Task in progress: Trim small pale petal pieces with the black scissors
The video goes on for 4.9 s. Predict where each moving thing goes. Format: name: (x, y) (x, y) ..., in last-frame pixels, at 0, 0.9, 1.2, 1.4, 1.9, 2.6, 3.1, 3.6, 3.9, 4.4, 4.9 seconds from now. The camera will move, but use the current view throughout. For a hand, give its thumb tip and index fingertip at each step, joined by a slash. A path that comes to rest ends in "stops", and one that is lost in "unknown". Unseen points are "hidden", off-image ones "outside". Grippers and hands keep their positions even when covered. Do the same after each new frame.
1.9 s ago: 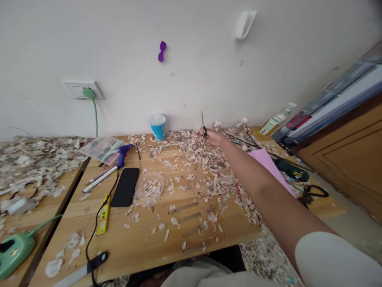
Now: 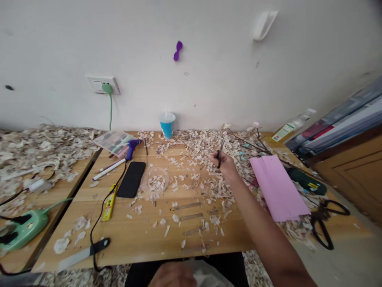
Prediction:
small black-handled scissors: (220, 155) (208, 158) (208, 161) (206, 162) (208, 161) (209, 159) (203, 164) (207, 160) stops
small pale petal piece: hidden (188, 162) (196, 163) (196, 162) (198, 164) (192, 164) (195, 164) (197, 166) (198, 167) (196, 165) (197, 164)
left hand: (182, 286)/(192, 277) (187, 160)/(189, 160) (193, 163)/(196, 165) (195, 165)/(198, 167) (197, 166)/(200, 166) (192, 162)/(196, 162) (194, 164)/(194, 158) (195, 165)/(198, 163) (199, 168)/(200, 167) (195, 165)/(197, 166) (196, 166)/(197, 167)
right hand: (212, 157)/(213, 156) (201, 161)/(202, 154) (200, 163)/(200, 160) (199, 164)/(200, 162) (200, 164)/(202, 161) (202, 162)/(203, 159) (196, 167)/(197, 164) (198, 164)/(200, 163) (200, 163)/(201, 163) (201, 164)/(203, 157) (200, 164)/(199, 160)

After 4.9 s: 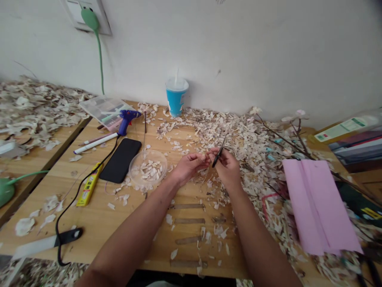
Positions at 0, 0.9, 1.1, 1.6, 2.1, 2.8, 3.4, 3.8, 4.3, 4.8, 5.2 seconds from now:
small black-handled scissors: (220, 152) (224, 152) (227, 150) (223, 152) (218, 152) (210, 155) stops
small pale petal piece: (207, 155) (208, 159) (208, 157) (206, 155) (194, 147) (187, 144) (189, 144) (191, 144) (197, 148) (199, 150) (199, 150)
left hand: (206, 158)/(207, 160) (208, 159)/(210, 164) (207, 157)/(210, 162) (205, 155)/(209, 160) (196, 149)/(200, 150) (187, 144)/(191, 143) (188, 145)/(192, 144) (191, 145)/(194, 145) (196, 148)/(198, 148) (198, 149)/(201, 152) (199, 150)/(201, 151)
right hand: (211, 157)/(211, 151) (212, 156)/(214, 151) (216, 153)/(216, 150) (213, 154)/(216, 149) (219, 159)/(222, 150) (212, 162)/(215, 155) stops

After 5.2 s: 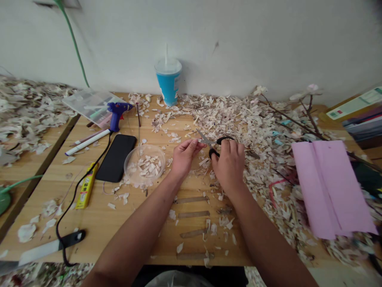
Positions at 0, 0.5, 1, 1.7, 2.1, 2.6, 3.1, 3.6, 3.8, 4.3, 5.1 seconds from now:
small black-handled scissors: (211, 143) (209, 144) (208, 144) (207, 143) (205, 143) (221, 142) (218, 144) (215, 142) (220, 142) (217, 143) (222, 140)
small pale petal piece: (198, 140) (198, 140) (196, 139) (195, 140) (195, 139) (198, 141) (209, 147) (207, 150) (208, 147) stops
left hand: (197, 141)/(200, 141) (196, 140)/(200, 140) (195, 140)/(195, 136) (194, 139)/(194, 139) (193, 139)/(193, 138) (197, 142)/(198, 139) (208, 149)/(203, 133) (208, 150)/(205, 136) (208, 149)/(206, 138) (205, 144)/(205, 142) (207, 147)/(203, 144)
right hand: (214, 152)/(219, 144) (211, 153)/(217, 145) (211, 152)/(216, 144) (209, 152)/(216, 142) (207, 153)/(215, 145) (213, 147)/(218, 140) (210, 148)/(210, 142) (208, 148)/(209, 143) (209, 147)/(211, 141) (207, 150)/(208, 144) (210, 146)/(211, 141)

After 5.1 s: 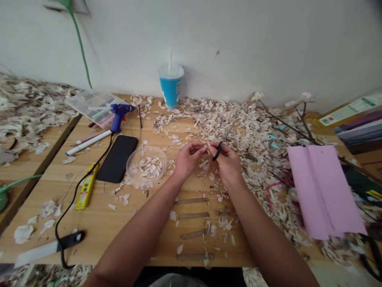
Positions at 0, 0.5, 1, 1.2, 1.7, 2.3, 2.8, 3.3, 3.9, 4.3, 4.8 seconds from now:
small black-handled scissors: (222, 143) (224, 143) (229, 142) (233, 140) (221, 143) (218, 143) (221, 142) (217, 148) (220, 144) (204, 151) (205, 151)
small pale petal piece: (208, 147) (209, 147) (209, 149) (204, 146) (205, 147) (208, 150) (210, 150) (211, 153) (211, 151) (190, 141) (191, 140)
left hand: (208, 149)/(204, 146) (208, 151)/(207, 148) (208, 150)/(206, 150) (206, 147)/(203, 149) (206, 149)/(203, 147) (211, 151)/(207, 149) (210, 149)/(210, 154) (214, 155)/(208, 160) (212, 154)/(208, 155) (193, 142)/(190, 143) (194, 143)/(191, 144)
right hand: (211, 148)/(211, 144) (212, 147)/(211, 143) (216, 145)/(217, 141) (220, 144)/(221, 140) (209, 149)/(211, 145) (210, 149)/(211, 145) (213, 149)/(213, 143) (215, 156)/(211, 150) (215, 151)/(213, 145) (206, 159)/(207, 154) (208, 159)/(208, 155)

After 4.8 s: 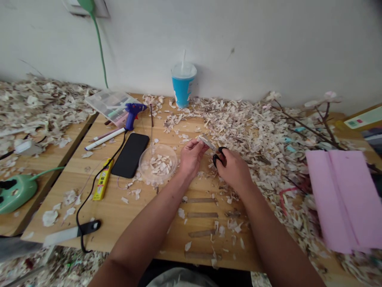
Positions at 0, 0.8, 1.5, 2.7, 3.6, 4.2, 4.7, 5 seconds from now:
right hand: (218, 159)/(219, 156) (218, 158)/(219, 157) (220, 157)/(220, 157) (224, 157)/(223, 157) (225, 157)/(224, 157) stops

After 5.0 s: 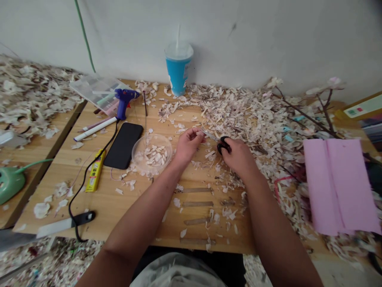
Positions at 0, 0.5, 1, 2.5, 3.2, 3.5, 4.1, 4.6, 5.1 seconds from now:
small black-handled scissors: (217, 140) (217, 141) (217, 140) (215, 141) (216, 141) (215, 142) (216, 141) (215, 142) (223, 135)
left hand: (205, 133)/(203, 133) (204, 132)/(203, 135) (203, 132)/(204, 136) (205, 134)/(205, 140) (204, 135)/(204, 143) (202, 135)/(203, 142) (201, 133)/(202, 139) (202, 135)/(203, 141) (207, 137)/(207, 141)

